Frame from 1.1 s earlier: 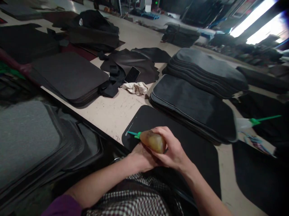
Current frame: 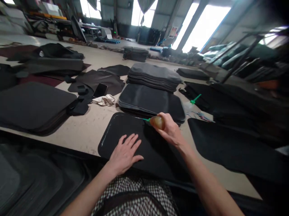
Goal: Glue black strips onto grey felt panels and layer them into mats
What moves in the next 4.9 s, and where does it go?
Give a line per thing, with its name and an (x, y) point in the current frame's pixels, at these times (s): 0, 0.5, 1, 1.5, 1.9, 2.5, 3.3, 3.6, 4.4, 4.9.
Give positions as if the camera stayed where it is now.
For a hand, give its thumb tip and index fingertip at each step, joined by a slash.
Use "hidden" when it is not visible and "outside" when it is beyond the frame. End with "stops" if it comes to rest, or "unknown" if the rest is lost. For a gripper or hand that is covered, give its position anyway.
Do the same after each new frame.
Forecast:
amber glue bottle with green nozzle: (157, 122) (198, 138) (218, 159) (249, 215) (193, 202) (124, 165) (213, 183) (257, 203) (211, 135) (236, 167)
left hand: (143, 157)/(141, 142) (142, 157)/(143, 142) (142, 157)/(142, 142) (141, 156)/(142, 143) (131, 143)/(132, 130) (77, 141)/(86, 129) (97, 136)/(99, 130) (129, 145)/(130, 139) (157, 159)/(152, 150) (156, 158)/(150, 149)
right hand: (156, 126)/(157, 116) (194, 141)/(199, 132) (210, 161)/(217, 150) outside/(246, 199) (185, 204)/(194, 188) (121, 168)/(128, 154) (221, 188)/(203, 168) (261, 203)/(260, 192) (203, 136)/(208, 128) (226, 166)/(227, 155)

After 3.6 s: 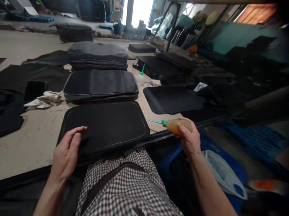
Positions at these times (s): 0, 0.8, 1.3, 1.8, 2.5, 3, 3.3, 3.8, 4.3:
amber glue bottle with green nozzle: (178, 126) (152, 95) (166, 110) (177, 137) (169, 115) (156, 103) (152, 102) (146, 106) (146, 106)
left hand: (80, 135)/(84, 128) (118, 133)/(115, 128) (117, 132)/(113, 128) (113, 128)/(113, 122) (92, 138)/(89, 124) (85, 182)/(85, 175) (88, 171)/(94, 168) (49, 165)/(76, 145) (57, 179)/(74, 157)
right hand: (179, 125)/(180, 119) (147, 98)/(149, 90) (161, 112)/(161, 105) (177, 137)/(168, 128) (173, 115)/(167, 111) (150, 106)/(155, 100) (146, 106)/(153, 100) (112, 148)/(107, 148) (89, 162)/(91, 167)

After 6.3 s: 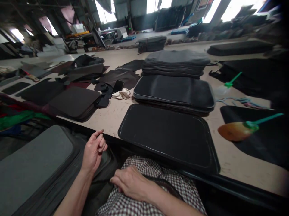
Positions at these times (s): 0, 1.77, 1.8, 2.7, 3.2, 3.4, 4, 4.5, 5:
grey felt panel: (32, 163) outside outside (112, 169) (131, 164) (137, 169) (177, 141) (178, 140) (175, 131)
left hand: (104, 135)/(104, 131) (5, 165)/(6, 169) outside (99, 158)/(101, 153) (104, 160)/(105, 159) (92, 150)/(92, 147) (131, 128)/(127, 126) (133, 127)/(128, 128) (132, 119)/(128, 118)
right hand: (113, 179)/(117, 185) (115, 178)/(113, 182) (116, 175)/(112, 178) (136, 149)/(139, 142) (155, 161)/(151, 150) (185, 166)/(177, 153) (224, 153)/(218, 151) (219, 151)/(215, 152) (221, 144)/(218, 144)

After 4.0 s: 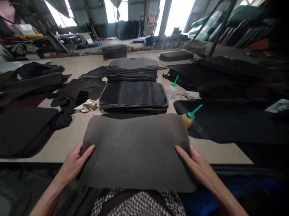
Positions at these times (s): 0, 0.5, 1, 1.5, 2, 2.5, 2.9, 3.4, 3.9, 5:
grey felt panel: (136, 153) (137, 152) (136, 142) (134, 140) (134, 139) (133, 139) (130, 139) (129, 139) (126, 142) (127, 143)
left hand: (94, 148)/(92, 145) (98, 145)/(93, 148) (96, 136)/(94, 134) (98, 135)/(95, 134) (98, 135)/(95, 134) (98, 134)/(93, 136) (98, 134)/(91, 128) (94, 131)/(92, 125) (90, 132)/(88, 125) (117, 149)/(116, 133)
right hand: (177, 147)/(174, 144) (174, 145)/(173, 146) (175, 138)/(174, 137) (171, 137)/(172, 137) (170, 137)/(171, 136) (168, 135)/(170, 134) (156, 144)/(155, 133) (151, 150)/(148, 139) (150, 152)/(148, 141) (151, 143)/(147, 137)

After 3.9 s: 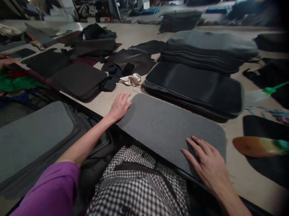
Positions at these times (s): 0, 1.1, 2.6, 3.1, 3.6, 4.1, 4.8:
amber glue bottle with green nozzle: (256, 146) (256, 146) (256, 146) (255, 144) (260, 142) (232, 140) (166, 117)
left hand: (132, 104)/(132, 96) (150, 129)/(153, 115) (147, 131)/(151, 119) (148, 132)/(152, 119) (147, 132)/(153, 120) (151, 136)/(154, 119) (159, 138)/(159, 122)
right hand: (186, 151)/(187, 140) (191, 144)/(188, 136) (200, 150)/(207, 140) (261, 153)/(275, 159) (257, 142)/(279, 144) (235, 148)/(240, 130) (169, 111)/(165, 110)

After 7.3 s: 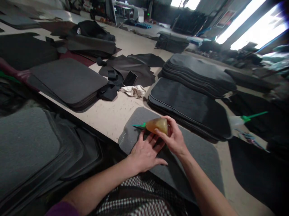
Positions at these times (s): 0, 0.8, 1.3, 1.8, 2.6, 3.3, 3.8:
amber glue bottle with green nozzle: (157, 126) (165, 115) (174, 115) (205, 131) (208, 132) (243, 149) (288, 176)
left hand: (170, 164)/(167, 141) (172, 164)/(167, 140) (168, 151)/(163, 131) (165, 151)/(163, 134) (167, 145)/(165, 130) (167, 145)/(166, 131) (165, 144)/(165, 130)
right hand: (156, 130)/(162, 119) (162, 117)/(171, 109) (169, 117)/(178, 109) (201, 133)/(210, 125) (203, 134)/(210, 125) (237, 151)/(246, 143) (279, 176)/outside

